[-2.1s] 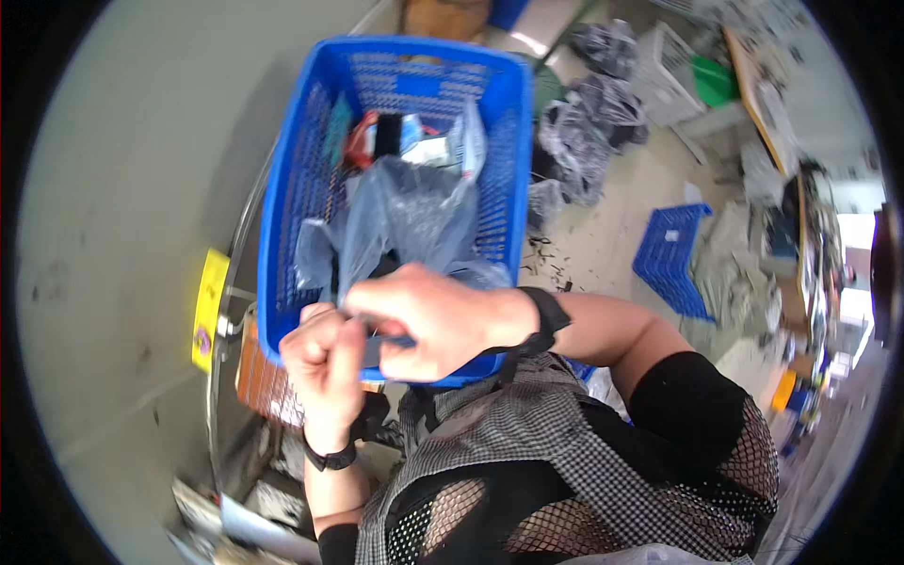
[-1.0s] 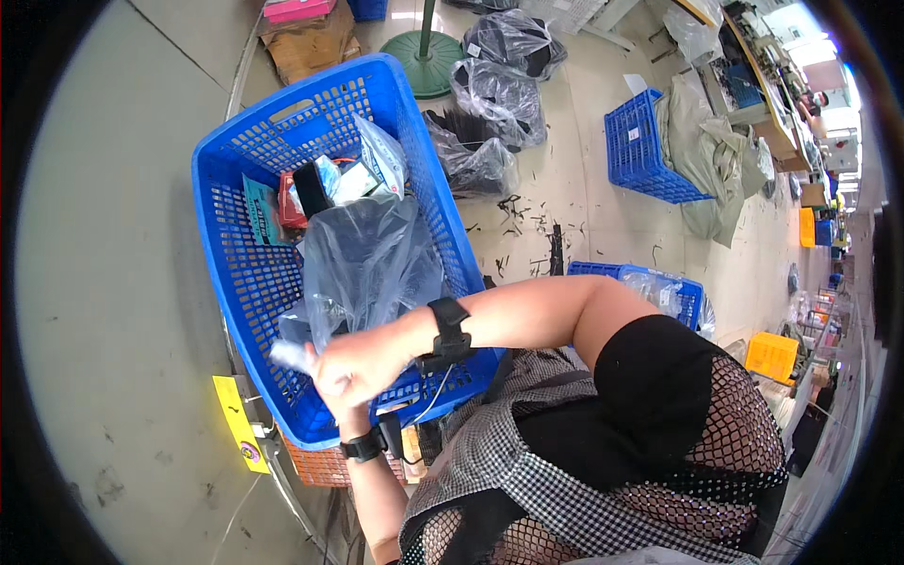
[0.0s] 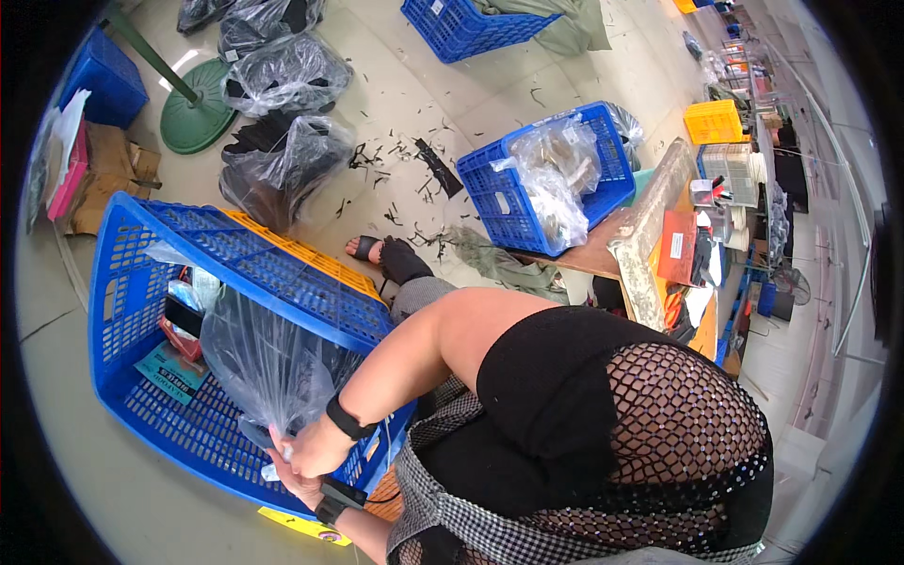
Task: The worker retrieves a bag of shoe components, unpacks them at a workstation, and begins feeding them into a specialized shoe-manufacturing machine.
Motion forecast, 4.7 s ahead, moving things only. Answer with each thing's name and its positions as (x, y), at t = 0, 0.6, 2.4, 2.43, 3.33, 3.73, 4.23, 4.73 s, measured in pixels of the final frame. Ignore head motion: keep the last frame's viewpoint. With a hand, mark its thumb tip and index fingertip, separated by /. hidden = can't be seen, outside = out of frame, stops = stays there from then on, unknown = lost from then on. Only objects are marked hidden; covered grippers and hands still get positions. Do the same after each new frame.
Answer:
knotted clear bag of black parts: (268, 360) (259, 363) (281, 388) (276, 385) (253, 336) (258, 333) (266, 342) (260, 353)
left hand: (273, 453)/(279, 438) (285, 457)/(248, 460) (290, 435)/(314, 435) (289, 441)/(313, 443) (262, 393)/(267, 392) (260, 413)/(264, 406) (270, 418)/(276, 411) (282, 424)/(264, 418)
right hand: (308, 476)/(307, 468) (268, 460)/(269, 451) (217, 391)/(223, 377) (220, 395)/(226, 379) (206, 423)/(226, 424) (262, 406)/(259, 403) (270, 409)/(266, 406) (277, 428)/(279, 417)

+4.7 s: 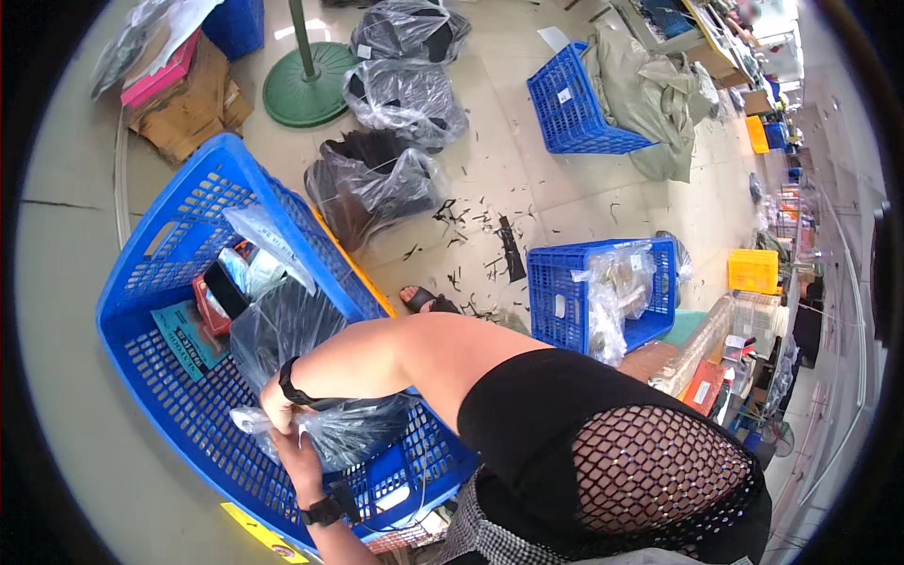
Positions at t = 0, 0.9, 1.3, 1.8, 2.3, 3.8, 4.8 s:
knotted clear bag of black parts: (311, 353) (310, 349) (317, 355) (328, 345) (326, 345) (272, 415) (624, 104)
left hand: (304, 431)/(286, 416) (307, 412)/(306, 411) (304, 420)/(304, 420) (305, 416)/(303, 422) (311, 388)/(296, 384) unknown
right hand: (297, 432)/(301, 421) (288, 398)/(284, 392) (289, 404)/(286, 404) (296, 375)/(298, 373) (270, 413)/(268, 394) (587, 348)/(589, 336) (664, 274)/(661, 278)

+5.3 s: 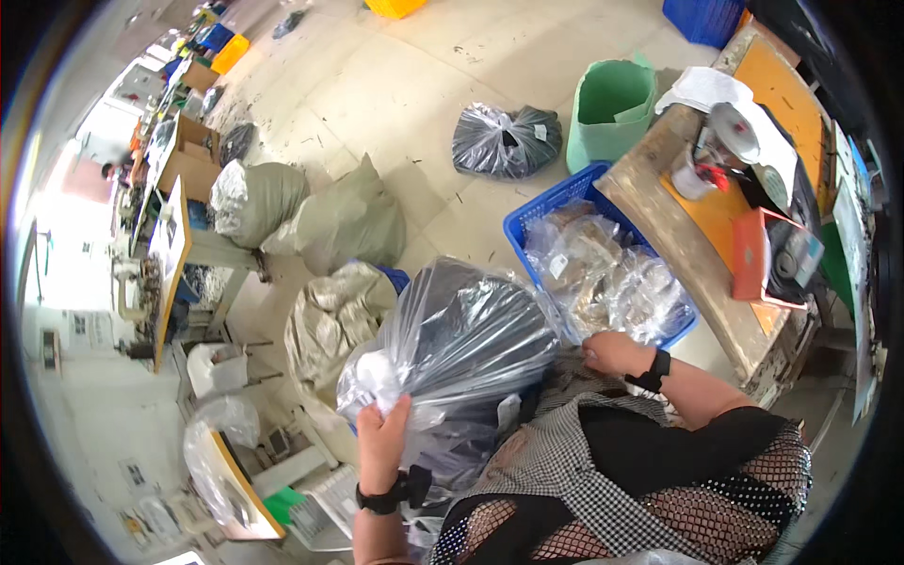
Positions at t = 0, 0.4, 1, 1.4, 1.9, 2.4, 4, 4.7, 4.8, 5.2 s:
knotted clear bag of black parts: (452, 346) (434, 230) (458, 210) (458, 210) (458, 210) hidden hidden hidden hidden hidden
left hand: (394, 396)/(401, 412) (398, 224)/(396, 232) (364, 267)/(367, 267) (522, 484)/(527, 480) (651, 459)/(652, 453) (611, 443)/(609, 437) (564, 471)/(566, 464) (576, 498)/(574, 496) (584, 495)/(582, 493) (591, 485)/(591, 483)
right hand: (584, 366)/(587, 354) (575, 286)/(581, 280) (550, 272)/(556, 267) (519, 306)/(517, 296) (476, 417)/(473, 424) (415, 470)/(413, 467) (435, 445)/(439, 444) (456, 442)/(453, 441) stops

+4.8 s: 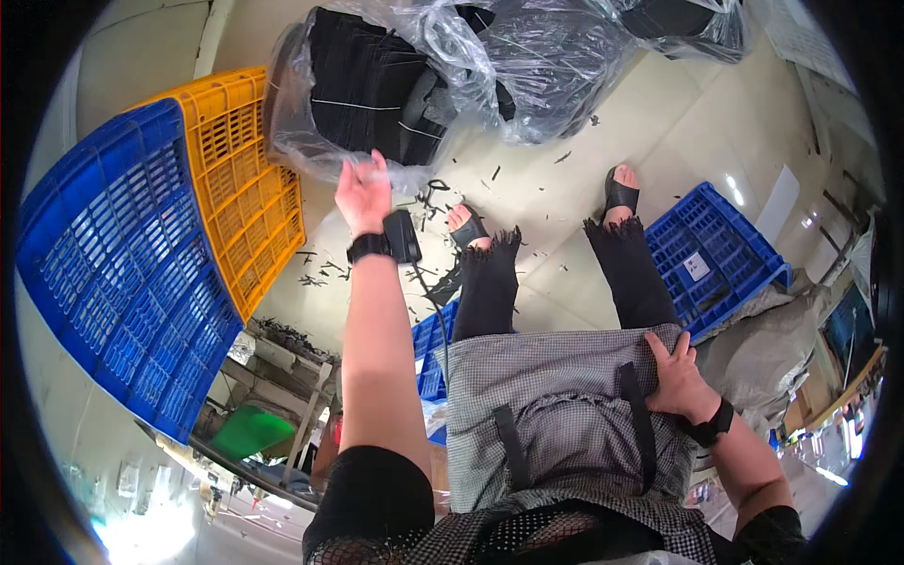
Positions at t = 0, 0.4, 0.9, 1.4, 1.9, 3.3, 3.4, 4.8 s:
open clear bag of stacked black pieces: (360, 99) (355, 130) (358, 123) (362, 116) (360, 116) (357, 100) stops
clear plastic bag of shoe components: (534, 64) (534, 64) (534, 64) (534, 64) (534, 64) (548, 29) (547, 34) (679, 71)
tied bundles of black shoe components: hidden hidden hidden hidden hidden (543, 36) (543, 36) (637, 59)
left hand: (343, 164)/(349, 163) (352, 230)/(355, 229) (377, 218)/(377, 220) (396, 209)/(397, 215) (408, 207)/(406, 212) (671, 118)/(674, 102) (662, 128)/(665, 110) (615, 158)/(597, 181)
right hand: (640, 408)/(654, 335) (645, 404)/(656, 330) (646, 404)/(657, 329) (650, 402)/(659, 327) (649, 399)/(661, 324) (670, 381)/(677, 301) (669, 381)/(678, 302) (634, 382)/(648, 322)

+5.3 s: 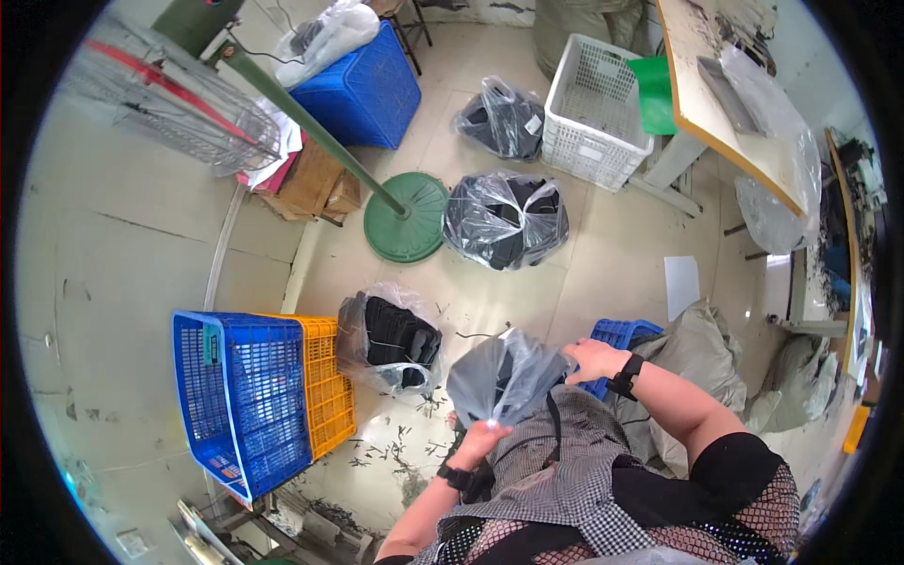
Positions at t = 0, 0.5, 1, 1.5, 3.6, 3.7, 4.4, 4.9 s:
clear plastic bag of shoe components: (504, 379) (423, 437) (334, 550) outside outside outside outside outside
tied bundles of black shoe components: (508, 376) (435, 424) (353, 531) outside outside outside outside outside
left hand: (511, 425)/(498, 434) (455, 484)/(442, 499) (345, 554)/(348, 564) outside unknown
right hand: (568, 385)/(569, 355) (495, 445)/(473, 418) (370, 549)/(342, 550) outside unknown

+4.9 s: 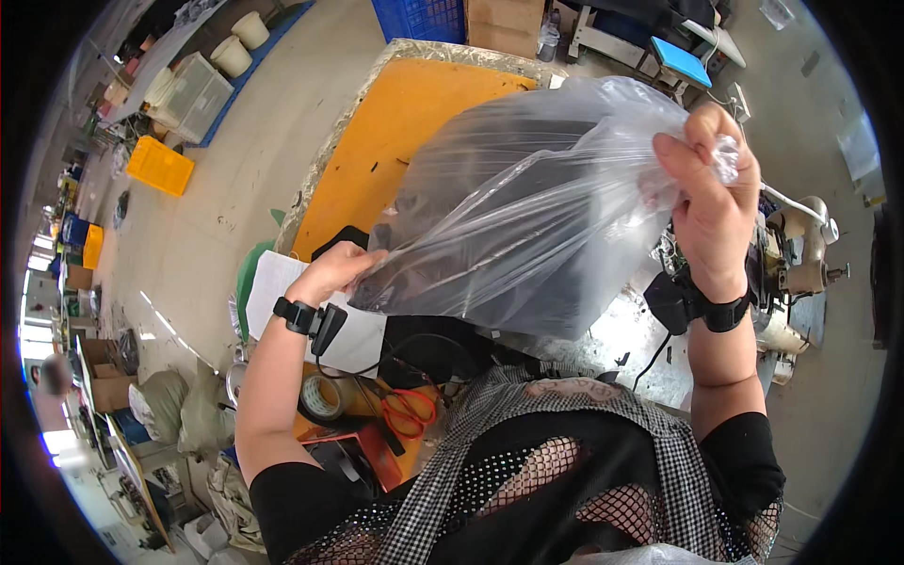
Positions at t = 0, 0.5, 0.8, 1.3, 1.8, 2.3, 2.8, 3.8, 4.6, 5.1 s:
clear plastic bag of shoe components: (523, 219) (585, 185) (707, 170) (680, 192) (592, 222) (582, 201) (579, 198) (570, 219) (553, 255) (559, 249)
tied bundles of black shoe components: (508, 240) (533, 218) (544, 211) (578, 221) (578, 221) (582, 208) (587, 179) (603, 173) (583, 187) (610, 200)
left hand: (384, 256)/(368, 275) (310, 96)/(307, 84) outside (559, 405)/(616, 418) (454, 106)/(450, 127) (488, 142)/(507, 158) (508, 118)/(532, 127) (546, 147)/(543, 145) (464, 208)/(458, 194) (510, 223)/(514, 207)
right hand: (667, 143)/(694, 151) (829, 165)/(836, 133) (848, 214)/(855, 198) (593, 319)/(569, 238) (598, 372)/(562, 348) (569, 345)/(534, 306) (527, 317)/(496, 278) (493, 349)/(483, 329) (495, 433)/(440, 414) (467, 446)/(436, 418)

